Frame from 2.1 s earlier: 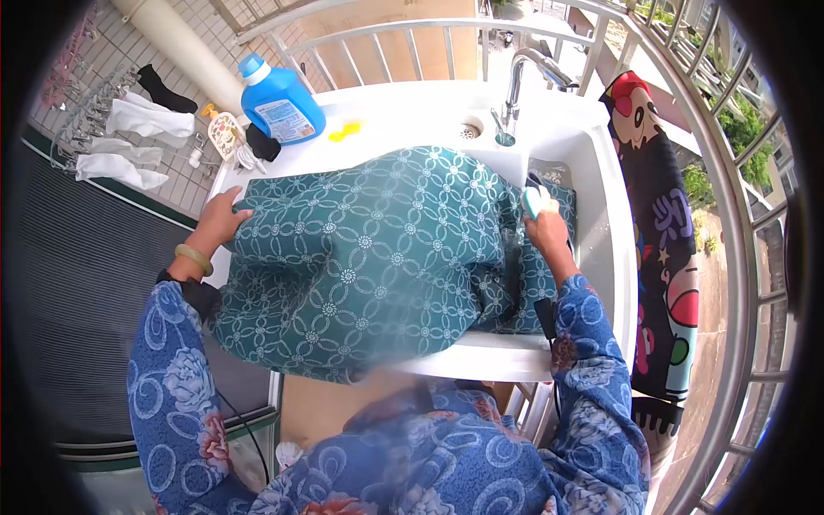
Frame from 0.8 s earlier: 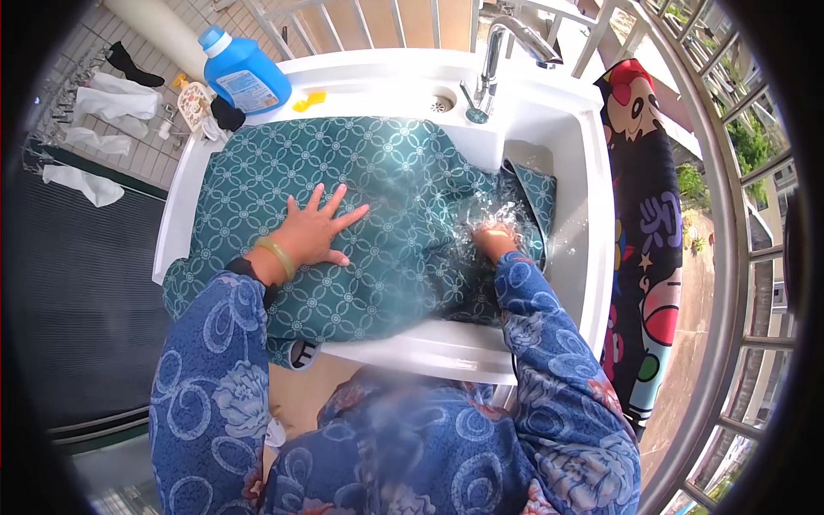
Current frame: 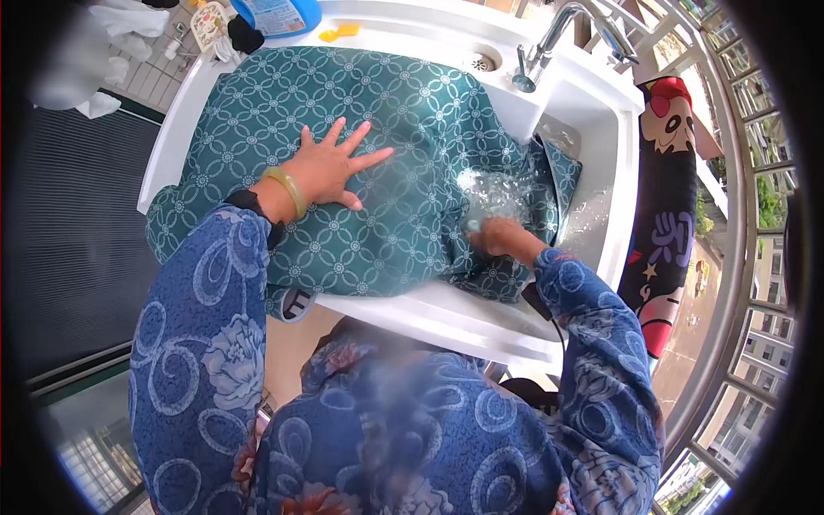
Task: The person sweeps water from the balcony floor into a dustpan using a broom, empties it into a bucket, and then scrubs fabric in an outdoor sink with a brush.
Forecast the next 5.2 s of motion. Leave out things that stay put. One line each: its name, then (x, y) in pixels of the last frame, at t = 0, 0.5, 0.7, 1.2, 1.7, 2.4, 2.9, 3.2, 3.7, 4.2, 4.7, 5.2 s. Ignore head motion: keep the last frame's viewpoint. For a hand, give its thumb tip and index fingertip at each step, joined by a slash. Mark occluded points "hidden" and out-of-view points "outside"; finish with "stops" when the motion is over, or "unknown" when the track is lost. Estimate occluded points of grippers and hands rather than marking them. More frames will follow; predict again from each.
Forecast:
teal patterned mat: (360, 174) (361, 182) (361, 182) (374, 194) (395, 205) (365, 198) (329, 202) (313, 219) (360, 233) (377, 177) (367, 178) (368, 177)
light blue scrub brush: (476, 227) (440, 241) (475, 243) (514, 260) (608, 283) (491, 264) (616, 258) (558, 311) (552, 248) (527, 197) (511, 192) (521, 228)
left hand: (354, 209)/(389, 153) (354, 209)/(386, 154) (359, 280)/(390, 223) (315, 223)/(314, 221) (257, 149)/(258, 130) (269, 168)/(265, 154) (240, 145)/(236, 130) (208, 152)/(215, 142) (280, 282)/(278, 236) (395, 304)/(417, 274) (396, 311)/(419, 273) (394, 303)/(416, 276)
right hand: (471, 227)/(487, 229) (431, 252)/(447, 238) (464, 265)/(474, 240) (516, 280)/(510, 257) (597, 289)/(608, 271) (489, 288)/(484, 243) (614, 260)/(616, 251) (562, 305)/(562, 299) (543, 267)/(563, 235) (518, 213)/(543, 182) (498, 206)/(509, 173) (514, 239)/(515, 219)

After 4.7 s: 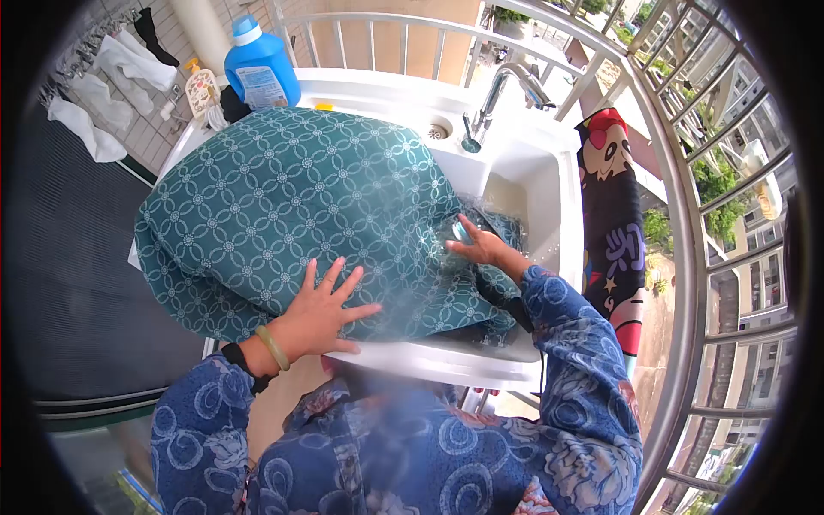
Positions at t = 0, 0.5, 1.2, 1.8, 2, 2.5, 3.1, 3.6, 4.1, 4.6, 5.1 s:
teal patterned mat: (328, 221) (329, 223) (362, 215) (312, 195) (308, 194) (311, 194) (310, 197) (302, 193) stops
light blue scrub brush: (463, 234) (477, 269) (520, 220) (448, 196) (442, 200) (422, 206) (469, 247) (448, 234) (462, 239) (469, 285) (436, 280)
left hand: (359, 346)/(379, 306) (356, 339)/(377, 311) (410, 197)/(388, 178) (345, 259)/(381, 216) (340, 243)/(379, 202) unknown
right hand: (452, 248)/(461, 217) (471, 279)/(471, 262) (508, 237)/(522, 233) (448, 194)/(453, 196) (440, 200)/(446, 198) (414, 211)/(424, 206) (463, 258)/(472, 238) (435, 217)/(444, 216) (450, 250)/(473, 248) (452, 294)/(466, 286) (433, 290)/(438, 277)

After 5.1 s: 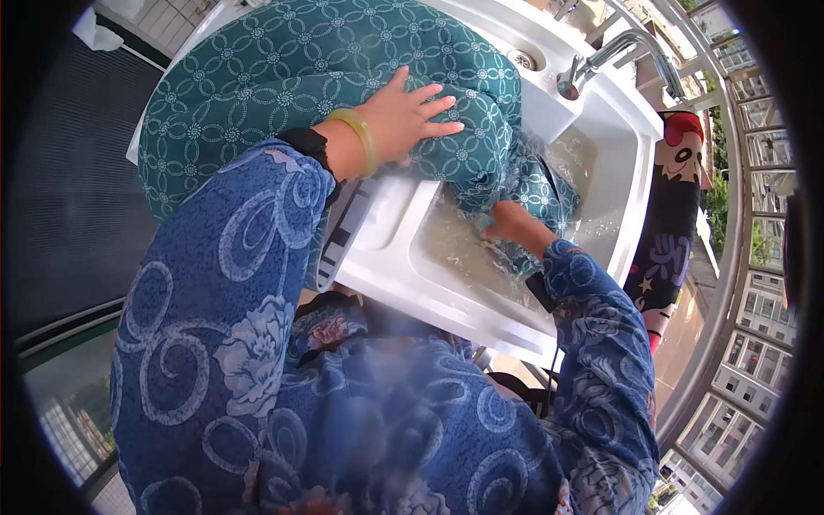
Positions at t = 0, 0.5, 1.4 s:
teal patterned mat: (354, 93) (350, 93) (333, 90)
light blue scrub brush: (489, 221) (524, 206) (505, 139)
right hand: (485, 232)/(492, 218) (495, 200)/(501, 191) (505, 132)/(508, 143)

